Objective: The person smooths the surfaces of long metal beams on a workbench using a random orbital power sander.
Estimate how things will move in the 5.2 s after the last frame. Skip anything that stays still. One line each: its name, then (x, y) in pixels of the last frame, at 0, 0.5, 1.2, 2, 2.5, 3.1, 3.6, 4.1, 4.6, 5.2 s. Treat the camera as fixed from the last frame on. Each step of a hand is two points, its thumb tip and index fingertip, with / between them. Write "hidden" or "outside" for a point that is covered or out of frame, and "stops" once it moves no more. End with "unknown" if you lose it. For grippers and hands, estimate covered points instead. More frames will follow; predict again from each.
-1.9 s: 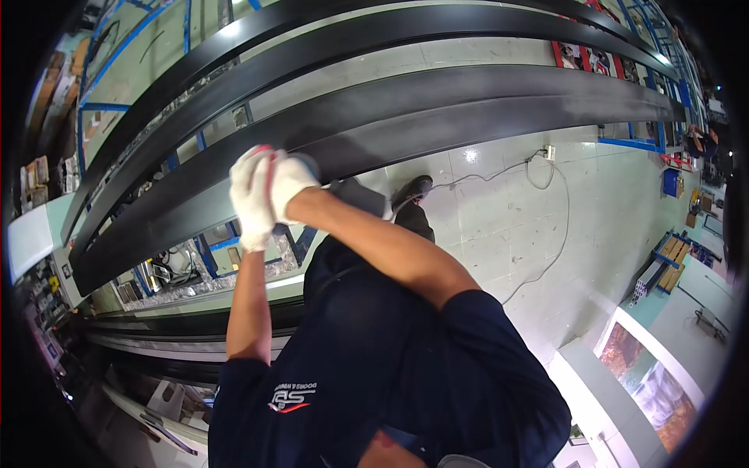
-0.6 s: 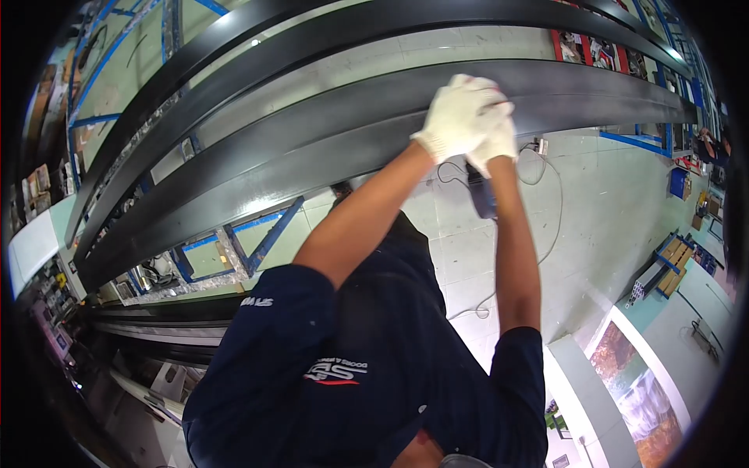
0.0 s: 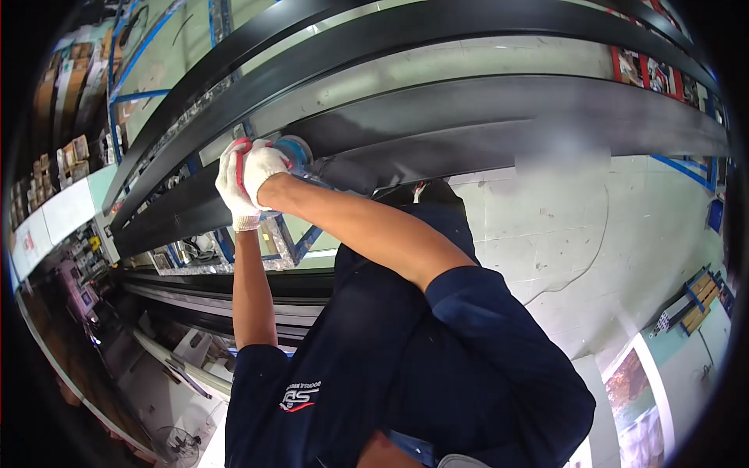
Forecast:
teal and grey orbital sander: (287, 161) (493, 139) (303, 163) (469, 128) (412, 128) (295, 164) (277, 170) (280, 169) (294, 168) (303, 164)
left hand: (248, 158)/(246, 145) (532, 122)/(528, 114) (263, 161)/(271, 147) (501, 89)/(501, 82) (402, 56)/(421, 58) (239, 116)/(260, 111) (205, 137)/(229, 131) (205, 140)/(230, 133) (222, 133)/(243, 122) (229, 122)/(256, 116)
right hand: (257, 182)/(256, 169) (504, 142)/(513, 116) (287, 193)/(289, 185) (471, 115)/(476, 81) (377, 97)/(398, 74) (255, 154)/(258, 130) (242, 159)/(252, 142) (247, 159)/(254, 142) (252, 158)/(260, 137) (257, 154)/(267, 132)

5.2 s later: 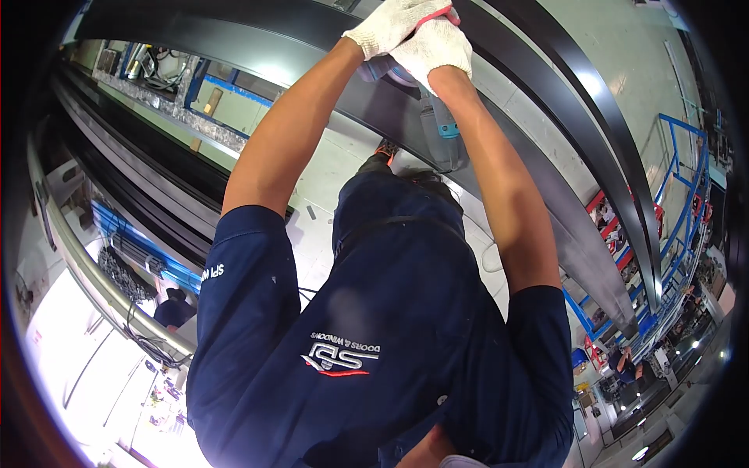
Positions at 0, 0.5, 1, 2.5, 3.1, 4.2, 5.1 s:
teal and grey orbital sander: (428, 94) (440, 100) (457, 118) (410, 72) (401, 74) (376, 70) (495, 136)
long dark grey metal beam: (331, 28) (331, 28) (331, 28) (331, 28) (331, 28) (403, 29) (367, 21)
left hand: (444, 1)/(450, 22) (464, 16)/(464, 30) (494, 39)/(493, 51) (286, 30)/(279, 18) (284, 31)/(280, 22) (424, 29)/(396, 32) outside
right hand: (390, 39)/(412, 33) (402, 44)/(425, 36) (434, 61)/(453, 55) (395, 37)/(421, 13) (389, 39)/(419, 14) (369, 80)/(392, 50) (505, 113)/(530, 103)

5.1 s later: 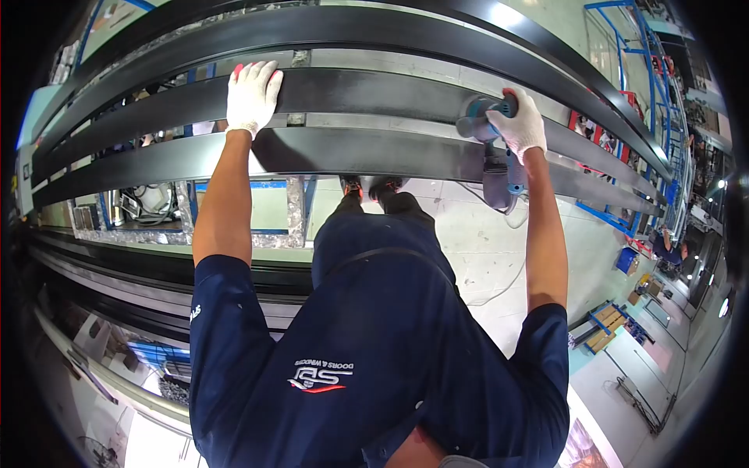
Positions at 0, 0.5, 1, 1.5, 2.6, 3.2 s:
teal and grey orbital sander: (491, 135) (435, 115) (275, 109) (435, 121) (261, 108) (479, 122)
long dark grey metal beam: (357, 91) (346, 88) (362, 90) (330, 87) (363, 89) (338, 87)
left hand: (279, 77)/(272, 62) (275, 77)/(271, 61) (214, 106)/(209, 97) stops
right hand: (491, 112)/(505, 91) (421, 85)/(442, 60) (262, 92)/(279, 60) (421, 83)/(445, 59) (250, 92)/(268, 61) (488, 89)/(507, 79)

